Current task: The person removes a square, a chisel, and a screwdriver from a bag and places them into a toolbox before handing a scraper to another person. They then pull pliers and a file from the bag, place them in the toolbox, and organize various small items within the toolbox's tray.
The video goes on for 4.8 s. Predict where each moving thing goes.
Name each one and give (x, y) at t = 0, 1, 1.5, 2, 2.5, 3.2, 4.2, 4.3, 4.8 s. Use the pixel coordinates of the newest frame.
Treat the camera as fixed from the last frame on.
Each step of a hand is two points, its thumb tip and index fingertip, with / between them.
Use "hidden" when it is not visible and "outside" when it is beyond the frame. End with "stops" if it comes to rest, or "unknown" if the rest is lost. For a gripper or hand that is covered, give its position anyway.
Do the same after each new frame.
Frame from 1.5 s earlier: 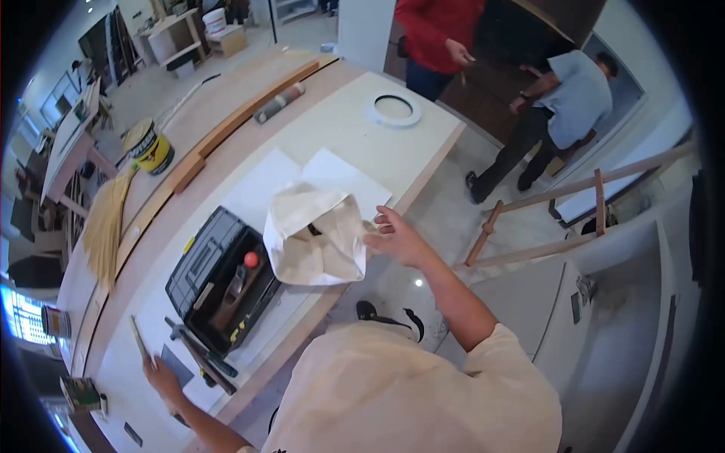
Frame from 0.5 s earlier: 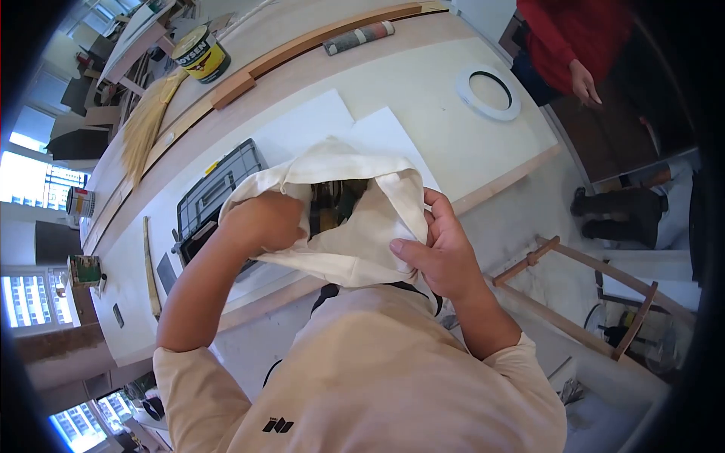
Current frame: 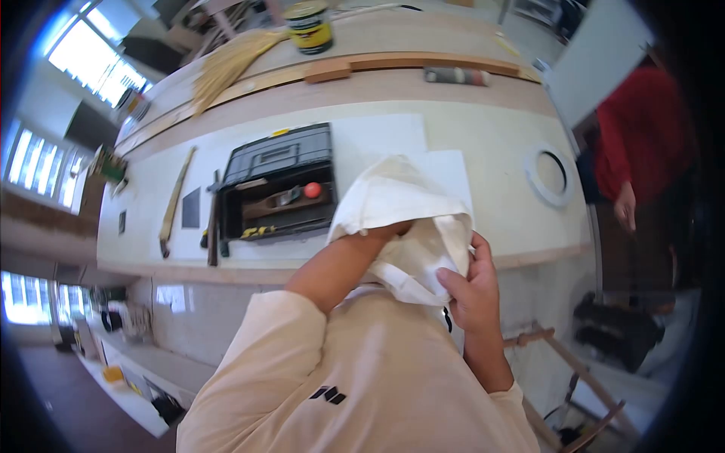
white canvas tote bag: (406, 224) (398, 224) (391, 227) (375, 184) stops
green-handled tool with red disc: hidden (364, 246) (162, 208) (172, 194) (181, 192) (189, 204) (195, 215) (190, 216) (187, 211)
left hand: (407, 198)/(408, 185) (319, 254)/(343, 221) (155, 204)/(148, 194) (167, 199)/(162, 188) (177, 191)/(170, 185) (185, 210)/(178, 198) (178, 224)/(168, 209) (172, 216)/(163, 201) (184, 217)/(177, 202)
right hand: (440, 271)/(457, 230) (414, 243)/(434, 205) (420, 240)/(443, 226) (424, 103)/(485, 81) outside outside outside outside (304, 79)/(315, 37)

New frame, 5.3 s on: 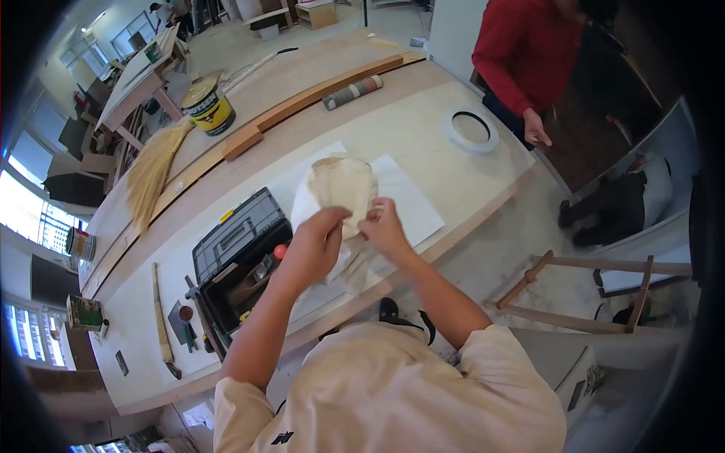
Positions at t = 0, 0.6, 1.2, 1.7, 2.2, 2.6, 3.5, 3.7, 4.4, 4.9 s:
white canvas tote bag: (342, 210) (353, 228) (352, 250) (349, 250) (346, 244) (348, 241) (337, 219) (328, 222) (369, 231) (326, 254)
left hand: (342, 229)/(347, 216) (342, 275)/(343, 266) (218, 285)/(214, 273) (355, 259)/(365, 257) (336, 214)/(343, 201) (342, 212)/(341, 201) (347, 224)/(346, 213) (337, 224)/(336, 212) (355, 223)/(364, 205) (228, 262)/(227, 260)
right hand: (357, 224)/(369, 204) (366, 221)/(376, 196) (373, 255)/(381, 247) (368, 269)/(379, 256) (385, 270)/(392, 243) (371, 277)/(376, 242) (374, 276)/(381, 237) (355, 254)/(366, 219) (402, 253)/(409, 215) (342, 263)/(345, 221)

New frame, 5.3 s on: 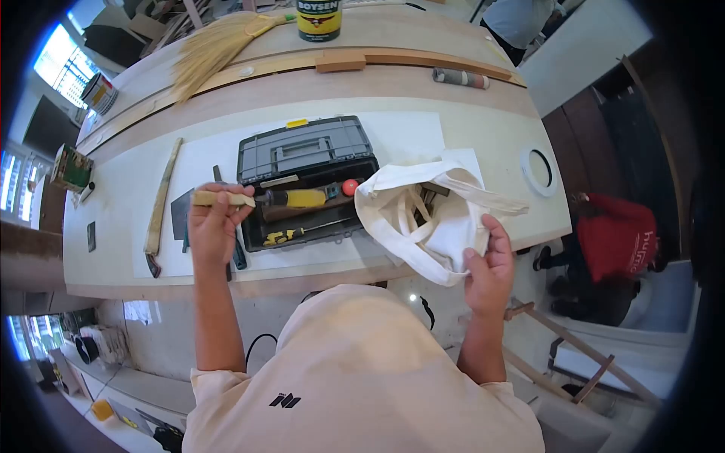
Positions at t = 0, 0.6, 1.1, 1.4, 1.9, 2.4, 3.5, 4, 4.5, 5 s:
white canvas tote bag: (428, 217) (442, 230) (432, 225) (431, 231) (424, 217) (431, 217) (413, 208) (425, 197) (418, 188) (430, 189)
yellow-handled chisel with wrapped tip: (266, 198) (321, 220) hidden hidden hidden (336, 227) stops
left hand: (223, 195)/(223, 189) (274, 220)/(272, 215) (433, 226)/(437, 213) (452, 216)/(464, 207) (454, 182)/(466, 169) (440, 202)/(448, 180) (442, 196)/(441, 167) (448, 184)/(453, 145) (443, 194)/(427, 164) (385, 157)/(366, 131)
right hand: (467, 251)/(484, 215) (490, 273)/(510, 238) (491, 272)/(506, 232) (501, 278)/(516, 241) (502, 264)/(519, 221) (498, 264)/(516, 226) (452, 220)/(450, 193) (490, 137)/(489, 133) (480, 129)/(484, 126) (464, 147)/(462, 136)

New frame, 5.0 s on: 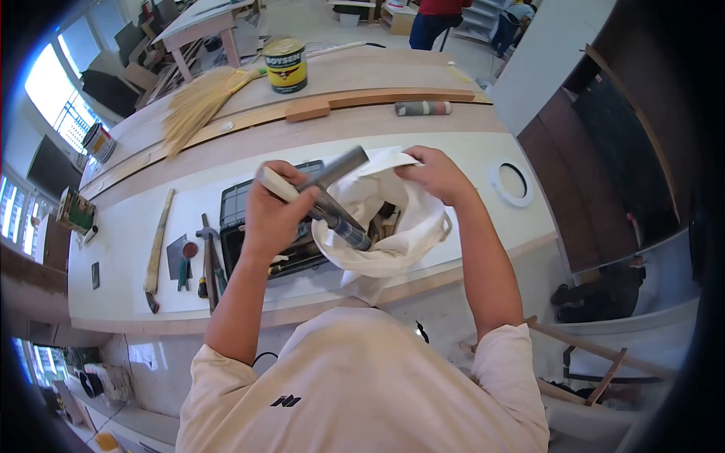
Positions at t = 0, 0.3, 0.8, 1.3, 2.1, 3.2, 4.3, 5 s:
white canvas tote bag: (385, 217) (401, 236) (425, 237) (414, 233) (414, 233) (414, 233) (414, 233) (421, 235)
blue-handled chisel with wrapped tip: (317, 210) (258, 203) (275, 258) (268, 255) (283, 260) (291, 267) stops
metal try square: (319, 185) (222, 191) (256, 243) (258, 236) (276, 237) (298, 200) hidden hidden
left hand: (314, 192)/(296, 173) (210, 197)/(196, 197) (248, 248)/(236, 250) (247, 242)/(238, 240) (237, 255)/(240, 251) (171, 270)/(162, 273) (226, 237)/(227, 230) (173, 273)/(166, 273)
right hand: (397, 173)/(398, 163) (430, 202)/(430, 192) (488, 201)/(488, 182) (295, 257)/(287, 237) (304, 255)/(308, 242) (328, 206)/(327, 204) (329, 222)/(330, 216) (436, 247)/(439, 250)

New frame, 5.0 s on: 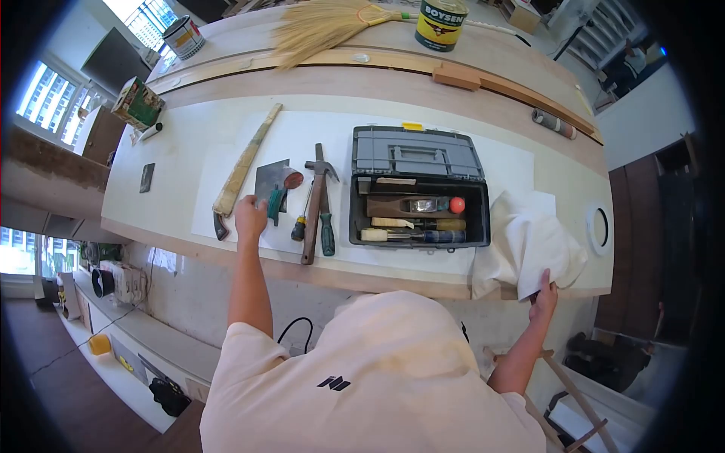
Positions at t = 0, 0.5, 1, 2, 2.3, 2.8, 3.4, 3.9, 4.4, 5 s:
white canvas tote bag: (527, 247) (531, 249) (524, 263) stops
flat metal scraper: (270, 182) (273, 178) (274, 178) (265, 221) (263, 224) (266, 261) (452, 243) (559, 331) (580, 390) (592, 388)
left hand: (262, 201)/(251, 199) (278, 187)/(253, 191) (283, 188)/(252, 189) (264, 232)/(246, 226) (268, 232)/(228, 245) (265, 269)/(252, 280) (417, 243)/(413, 231) (523, 294)/(526, 285) (560, 325)/(558, 319) (538, 304)/(543, 290)
right hand: (547, 269)/(543, 270) (511, 266)/(526, 260) (402, 200)/(401, 177) (457, 219)/(463, 204) (444, 210)/(448, 196) (474, 222)/(479, 208) (468, 264)/(473, 243) (553, 343)/(551, 340) (573, 395)/(572, 396) (585, 391)/(584, 392)

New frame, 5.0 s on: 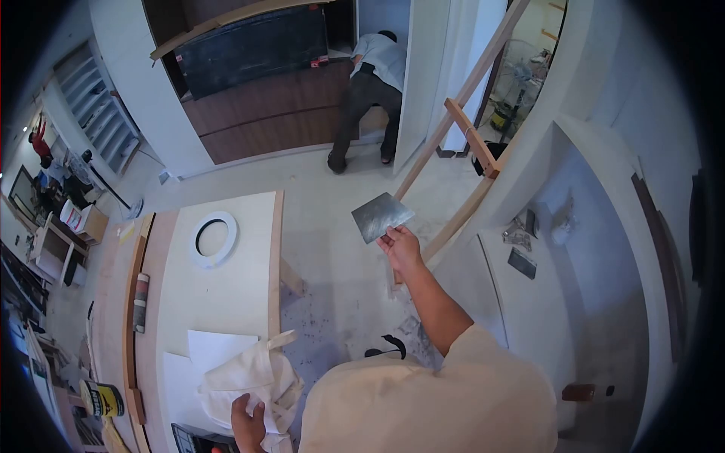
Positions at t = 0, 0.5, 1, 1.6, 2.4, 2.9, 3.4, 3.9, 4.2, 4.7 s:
flat metal scraper: (382, 216) (346, 208) (332, 185) (370, 167) (360, 168) (364, 143) (357, 137) (357, 133) (352, 128) (339, 127)
left hand: (259, 407)/(248, 398) (237, 406)/(227, 396) (230, 393)/(221, 386) (222, 373)/(216, 366) (223, 378)/(218, 371) (222, 377)/(218, 371) (221, 380)/(218, 374) (223, 376)/(218, 370) stops
right hand: (388, 226)/(390, 227) (354, 215)/(356, 215) (339, 195)/(341, 195) (373, 179)/(378, 174) (365, 178)/(368, 174) (368, 152)/(371, 145) (359, 146)/(363, 141) (359, 141)/(361, 134) (354, 136)/(357, 130) (342, 134)/(344, 130)

